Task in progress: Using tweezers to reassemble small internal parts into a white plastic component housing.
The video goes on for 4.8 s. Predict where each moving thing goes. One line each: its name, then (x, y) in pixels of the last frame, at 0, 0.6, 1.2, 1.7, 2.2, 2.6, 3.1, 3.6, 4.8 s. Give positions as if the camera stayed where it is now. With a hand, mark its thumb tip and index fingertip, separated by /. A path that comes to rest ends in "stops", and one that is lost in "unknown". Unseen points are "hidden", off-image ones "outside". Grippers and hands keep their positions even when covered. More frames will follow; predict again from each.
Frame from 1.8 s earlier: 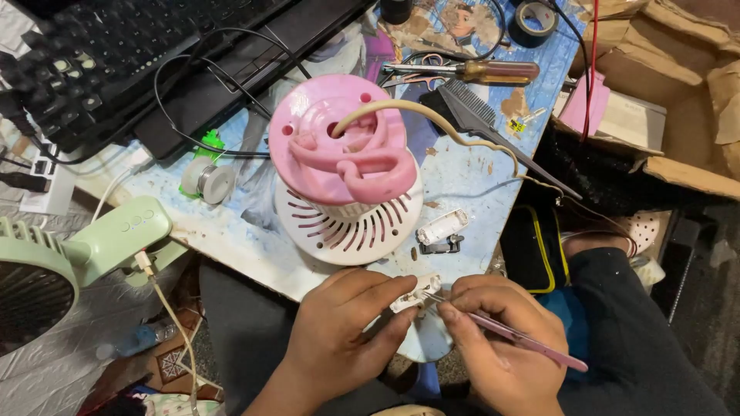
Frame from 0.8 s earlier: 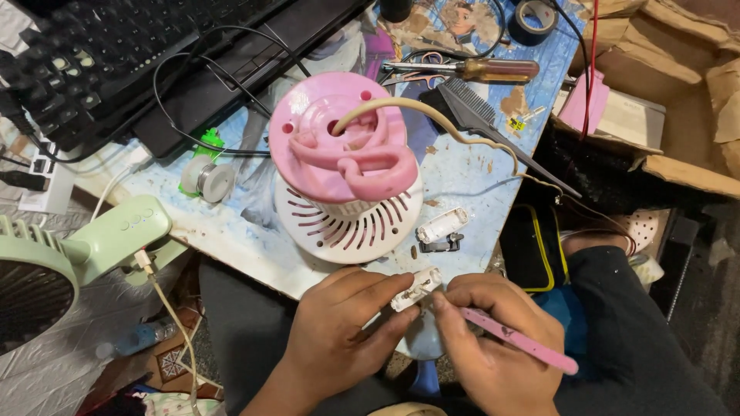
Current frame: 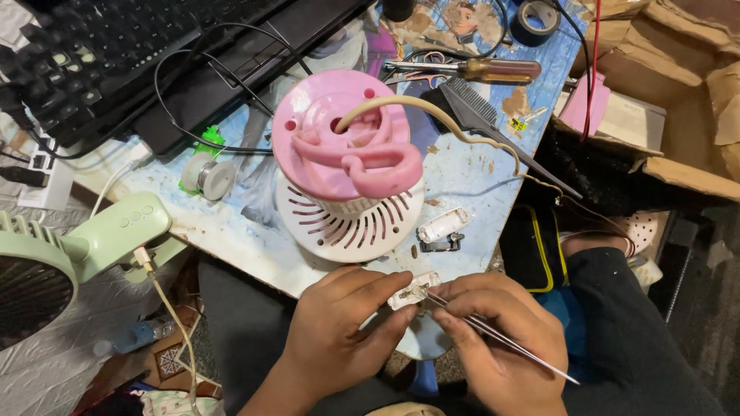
pink tweezers: (501, 337) (502, 332) (504, 332) (503, 327) (508, 316) (508, 317) (497, 340) stops
right hand: (438, 307)/(442, 311) (440, 306)/(441, 313) (445, 306)/(445, 313) (442, 301)/(445, 310) (450, 299)/(456, 306) (450, 299)/(453, 305) (441, 310)/(442, 315) stops

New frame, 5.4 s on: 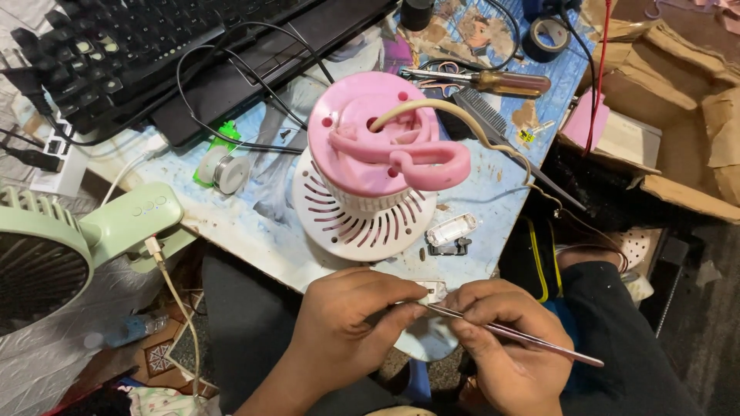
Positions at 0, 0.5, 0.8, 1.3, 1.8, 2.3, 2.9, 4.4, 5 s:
pink tweezers: (511, 334) (528, 332) (538, 313) (551, 325) (514, 333) (506, 348) (502, 352) (516, 337) (509, 340)
left hand: (423, 308)/(422, 294) (419, 306)/(423, 293) (422, 307)/(424, 295) (423, 309)/(423, 294) (422, 310)/(423, 296) (424, 314)/(417, 280) (426, 315)/(420, 285) (426, 315)/(417, 281) (430, 324)/(424, 291)
right hand: (457, 315)/(465, 322) (479, 309)/(483, 311) (484, 276)/(489, 286) (496, 296)/(503, 301) (457, 312)/(464, 316) (452, 309)/(451, 317) (448, 311)/(446, 320) (459, 307)/(459, 315) (444, 307)/(455, 322)

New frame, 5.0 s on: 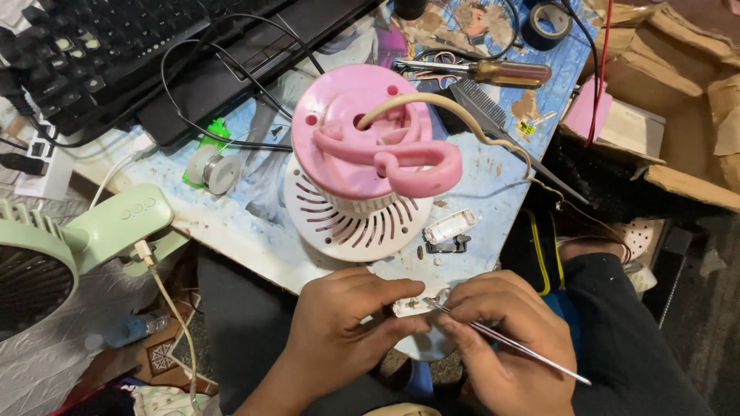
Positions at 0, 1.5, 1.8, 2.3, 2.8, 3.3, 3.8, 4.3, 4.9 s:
pink tweezers: (508, 342) (535, 334) (532, 337) (533, 342) (530, 353) (526, 360) (515, 368) (512, 364) (516, 370)
right hand: (440, 308)/(453, 323) (481, 320)/(481, 317) (477, 323)/(477, 321) (477, 330)/(481, 328) (471, 333)/(467, 332) (458, 339)/(464, 334) (447, 336)/(452, 341) stops

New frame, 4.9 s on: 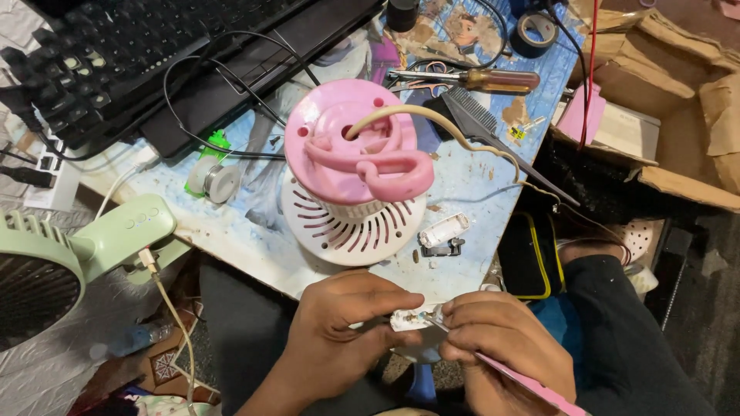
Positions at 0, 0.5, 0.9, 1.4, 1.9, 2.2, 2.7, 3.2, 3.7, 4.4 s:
white plastic switch housing: (416, 318) (420, 316) (419, 317) (415, 314) (411, 312) (411, 313) (416, 316) (411, 312) (417, 320) (402, 307)
pink tweezers: (506, 371) (503, 373) (503, 373) (501, 373) (499, 372) (498, 375) (499, 378) (499, 373) (498, 379) (517, 326)
left hand: (412, 327)/(422, 301) (401, 320)/(425, 299) (386, 323)/(422, 302) (425, 330)/(422, 300) (422, 329)/(418, 298) (420, 331)/(419, 298) (423, 335)/(424, 301) (421, 331)/(417, 298) (424, 337)/(425, 303) (409, 326)/(399, 294)
right hand: (436, 339)/(445, 345) (437, 341)/(442, 347) (438, 343)/(444, 347) (438, 340)/(444, 347) (437, 340)/(443, 347) (436, 343)/(439, 348) (437, 334)/(437, 350) (438, 338)/(440, 343) (436, 339)/(437, 352) (463, 302)/(470, 292)

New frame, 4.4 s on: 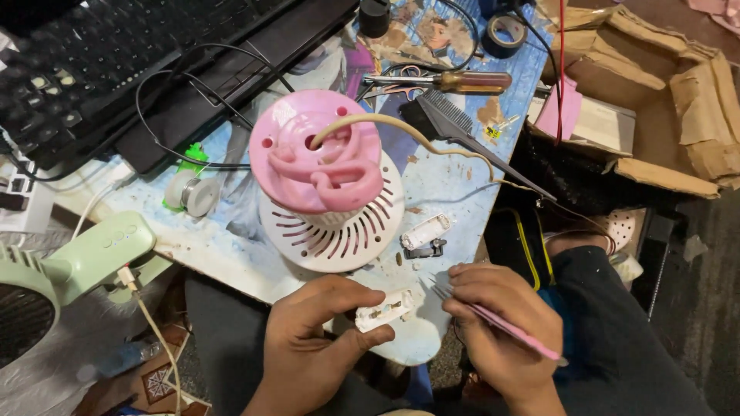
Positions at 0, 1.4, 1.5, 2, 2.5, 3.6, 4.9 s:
white plastic switch housing: (384, 311) (393, 307) (394, 308) (395, 311) (393, 313) (397, 316) (400, 317)
pink tweezers: (497, 322) (489, 368) (492, 369) (489, 371) (485, 373) (492, 366) (496, 354)
left hand: (391, 329)/(380, 298) (399, 326)/(386, 296) (397, 326)/(386, 292) (395, 327)/(388, 291) (398, 329)/(392, 295) (405, 334)/(399, 300) (404, 334)/(401, 302)
right hand: (443, 302)/(451, 292) (422, 332)/(426, 349) (424, 340)/(431, 352) (434, 344)/(429, 349) (423, 341)/(422, 354) (421, 346)/(426, 349) (425, 336)/(431, 340)

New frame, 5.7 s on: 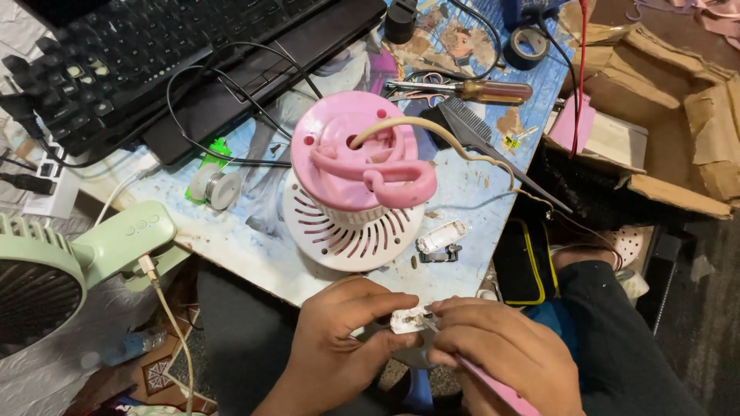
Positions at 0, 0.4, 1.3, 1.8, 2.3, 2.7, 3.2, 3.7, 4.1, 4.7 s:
pink tweezers: (483, 377) (507, 375) (513, 367) (515, 368) (514, 368) (511, 367) (509, 365) (515, 363) (516, 364) (508, 368)
right hand: (431, 345)/(434, 348) (440, 347)/(446, 353) (441, 344)/(445, 346) (443, 338)/(444, 347) (442, 335)/(445, 346) (437, 333)/(441, 344) (438, 326)/(440, 346) (443, 329)/(445, 339) stops

